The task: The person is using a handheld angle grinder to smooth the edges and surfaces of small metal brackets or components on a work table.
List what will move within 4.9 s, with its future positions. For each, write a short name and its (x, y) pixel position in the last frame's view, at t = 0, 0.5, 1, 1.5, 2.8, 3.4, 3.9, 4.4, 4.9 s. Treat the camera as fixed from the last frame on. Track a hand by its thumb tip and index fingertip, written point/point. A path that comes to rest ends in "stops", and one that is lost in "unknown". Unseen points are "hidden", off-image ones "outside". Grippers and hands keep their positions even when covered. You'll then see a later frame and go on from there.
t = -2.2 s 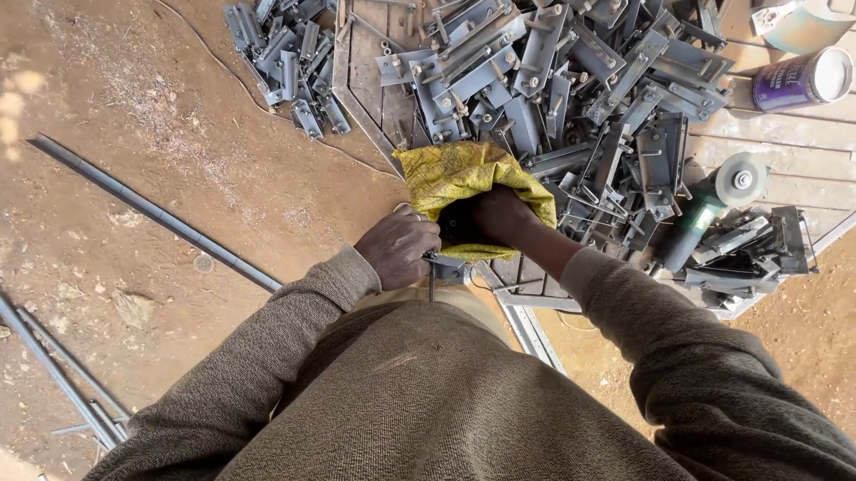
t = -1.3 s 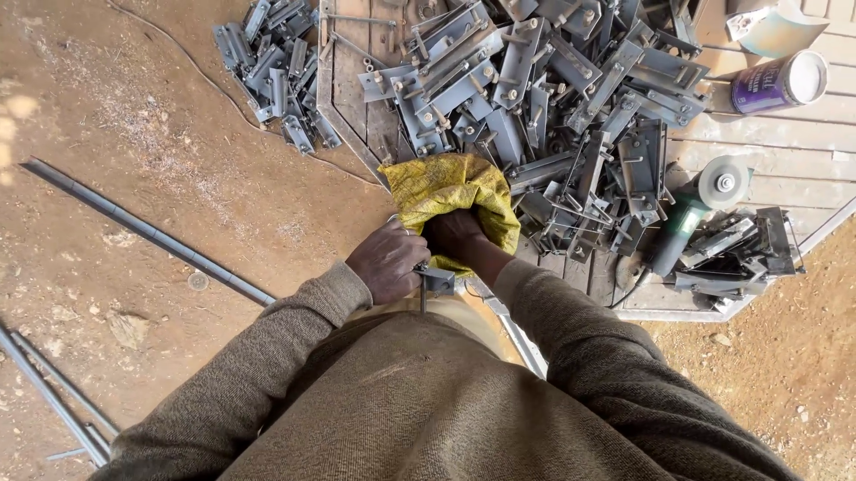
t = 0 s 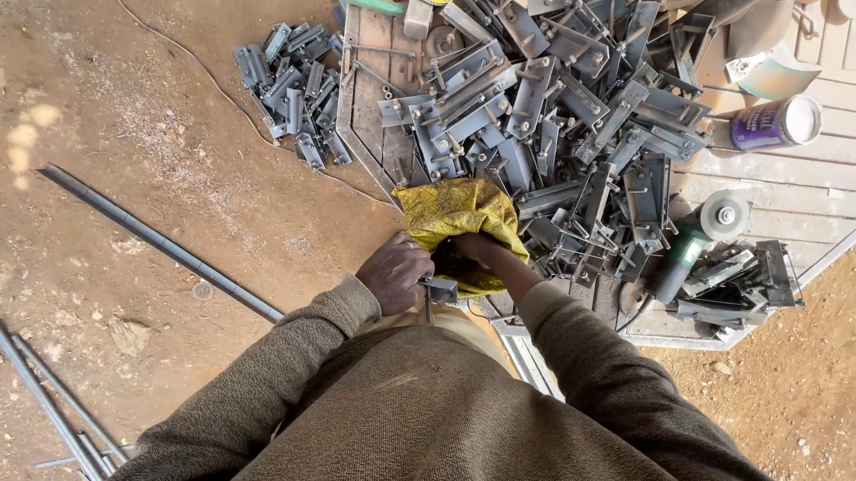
grey metal bracket with bolts: (439, 289) (452, 264) (452, 259) (448, 254) (417, 242) (341, 248) (454, 244) (449, 242) (430, 231)
handful of small metal nuts: hidden hidden hidden (477, 258) (466, 260) (474, 258) (492, 249) (489, 265) (503, 265)
left hand: (414, 288)/(419, 281) (428, 271)/(439, 259) (437, 266)/(436, 258) (437, 264)/(438, 255) (441, 239)/(436, 223) (345, 237)/(344, 237) (489, 248)/(467, 231) (479, 251)/(456, 229) (452, 233)/(425, 211)
right hand: (449, 242)/(453, 253) (473, 232)/(471, 236) (469, 244)/(474, 245) (465, 243)/(470, 239) (472, 242)/(466, 248) (476, 241)/(469, 245) (498, 228)/(490, 221) (497, 248)/(490, 242) (512, 249)/(502, 239)

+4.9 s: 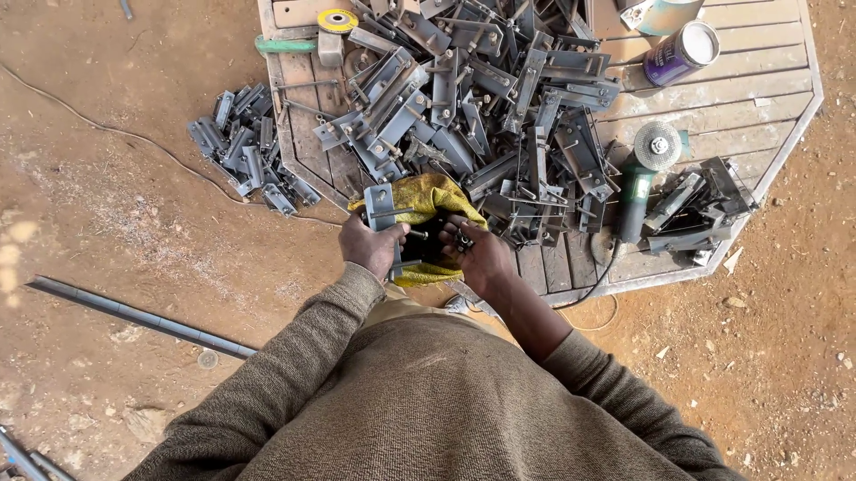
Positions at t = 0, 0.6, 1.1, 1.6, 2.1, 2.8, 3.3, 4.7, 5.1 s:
grey metal bracket with bolts: (383, 227) (417, 225) (436, 225) (445, 229) (447, 234) (459, 252) (476, 241) (477, 234) (479, 231)
handful of small metal nuts: (460, 240) (485, 238) (483, 244) (488, 252) (503, 245) (520, 246) (518, 261) hidden hidden
left hand: (402, 223)/(375, 211) (424, 190)/(418, 184) (454, 197)/(443, 189) (464, 196)/(451, 191) (464, 200)/(455, 204) (484, 212)/(454, 221) (501, 212)/(490, 211) (499, 204)/(489, 205) (500, 203)/(491, 203)
right hand: (463, 223)/(452, 218) (488, 210)/(478, 211) (481, 225)/(472, 209) (489, 228)/(482, 212) (487, 235)/(488, 222) (498, 237)/(503, 221) (526, 219)/(523, 268) (528, 214)/(515, 261) (527, 213)/(521, 256)

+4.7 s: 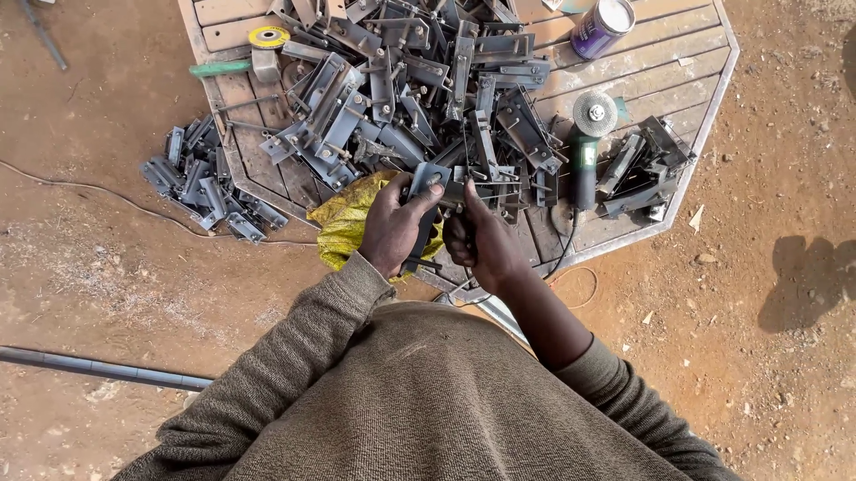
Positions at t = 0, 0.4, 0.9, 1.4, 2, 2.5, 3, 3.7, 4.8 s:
grey metal bracket with bolts: (424, 214) (426, 211) (427, 205) (434, 198) (433, 199) (406, 213) (406, 209) (400, 206) (397, 188)
handful of small metal nuts: hidden hidden hidden hidden hidden (475, 233) (468, 239) (460, 236) (455, 237)
left hand: (438, 180)/(432, 184) (439, 179)/(433, 183) (440, 180)/(432, 182) (452, 182)/(440, 183) (453, 182)/(443, 182) (417, 202)/(396, 195) (398, 203)/(383, 189) (382, 175)/(375, 172) (398, 160)/(393, 148)
right hand: (469, 186)/(465, 234) (467, 185)/(469, 228) (452, 196)/(457, 213) (467, 183)/(470, 226) (460, 188)/(457, 219) (471, 211)/(460, 201) (463, 221)/(448, 206) (446, 235)/(434, 222) (444, 240)/(437, 225)

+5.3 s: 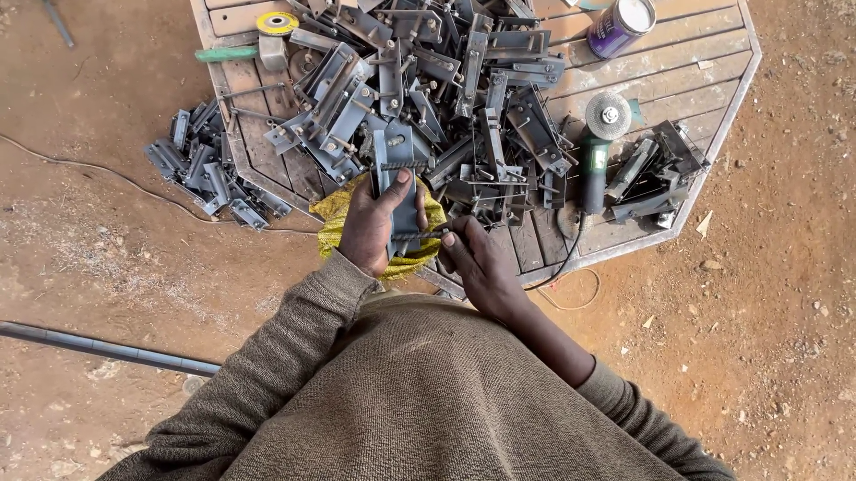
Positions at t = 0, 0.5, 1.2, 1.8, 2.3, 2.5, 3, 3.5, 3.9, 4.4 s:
grey metal bracket with bolts: (399, 194) (400, 194) (403, 195) (407, 191) (414, 187) (419, 189) (414, 194) (417, 199) (418, 205) (423, 212)
left hand: (408, 170)/(418, 169) (411, 172)/(422, 173) (407, 165)/(421, 172) (408, 163)/(425, 171) (420, 163)/(432, 170) (427, 164)/(438, 169) (418, 162)/(435, 169) (415, 171)/(433, 178) (425, 178)/(442, 184) (425, 185)/(441, 189)
right hand: (446, 237)/(436, 240) (442, 226)/(438, 258) (442, 232)/(438, 245) (438, 235)/(440, 233) (449, 216)/(449, 250) (456, 207)/(461, 260) (455, 227)/(455, 241) (450, 237)/(453, 241) (451, 247)/(454, 245) (457, 251)/(458, 251)

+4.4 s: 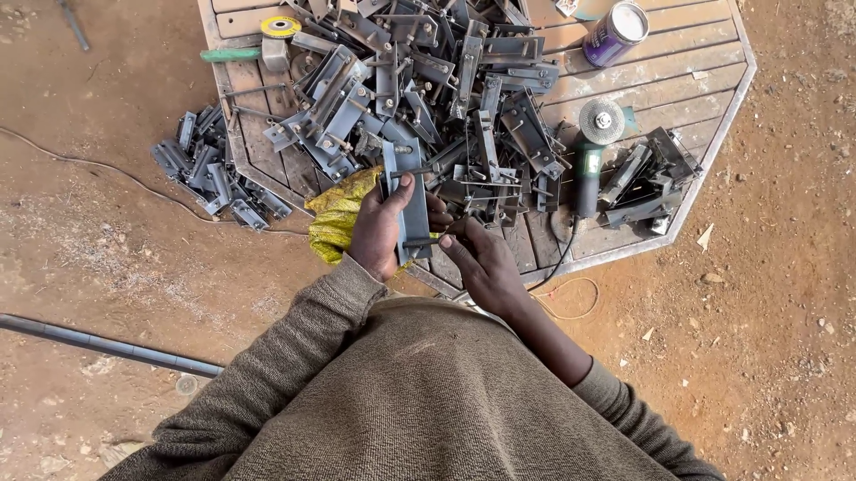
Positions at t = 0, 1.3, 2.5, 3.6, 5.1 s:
grey metal bracket with bolts: (408, 202) (425, 215) (387, 188) (374, 182) (419, 187)
left hand: (409, 175)/(427, 180) (415, 191)/(431, 196) (383, 161)/(396, 164) (389, 157)/(369, 141) (447, 163)/(412, 144)
right hand: (440, 240)/(442, 242) (462, 239)/(468, 280) (440, 212)/(418, 228) (385, 238)/(389, 225) (432, 252)/(437, 239)

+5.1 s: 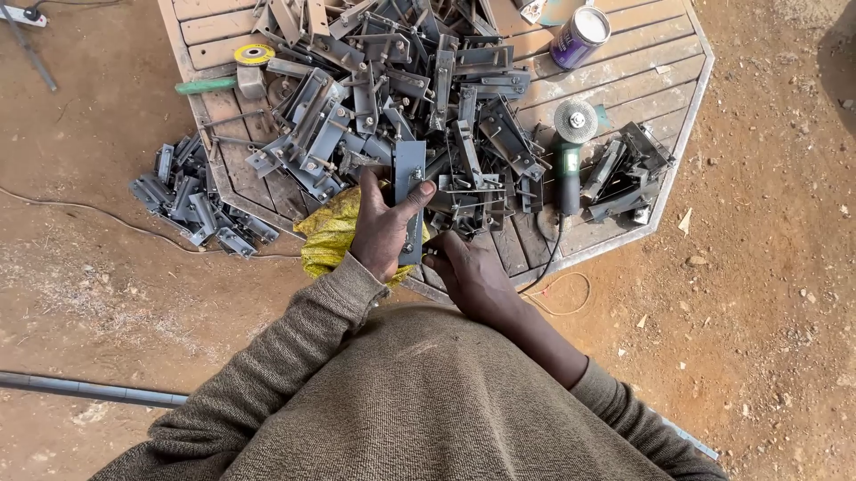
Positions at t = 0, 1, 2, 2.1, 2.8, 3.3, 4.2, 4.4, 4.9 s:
grey metal bracket with bolts: (409, 202) (410, 203) (403, 196) (407, 195) (406, 198) (407, 206) (416, 218) (409, 214) (413, 221)
left hand: (434, 177)/(398, 162) (436, 184)/(401, 158) (428, 180)/(393, 157) (431, 184)/(396, 157) (433, 186)/(395, 158) (432, 194)/(398, 165) (437, 209)/(403, 175) (427, 201)/(397, 173) (407, 191)/(407, 173)
right hand: (427, 264)/(431, 251) (425, 246)/(424, 265) (425, 227)/(424, 252) (428, 224)/(432, 252) (425, 226)/(426, 254) (424, 230)/(440, 262) (427, 239)/(435, 264) (421, 244)/(425, 262) (461, 233)/(453, 218)

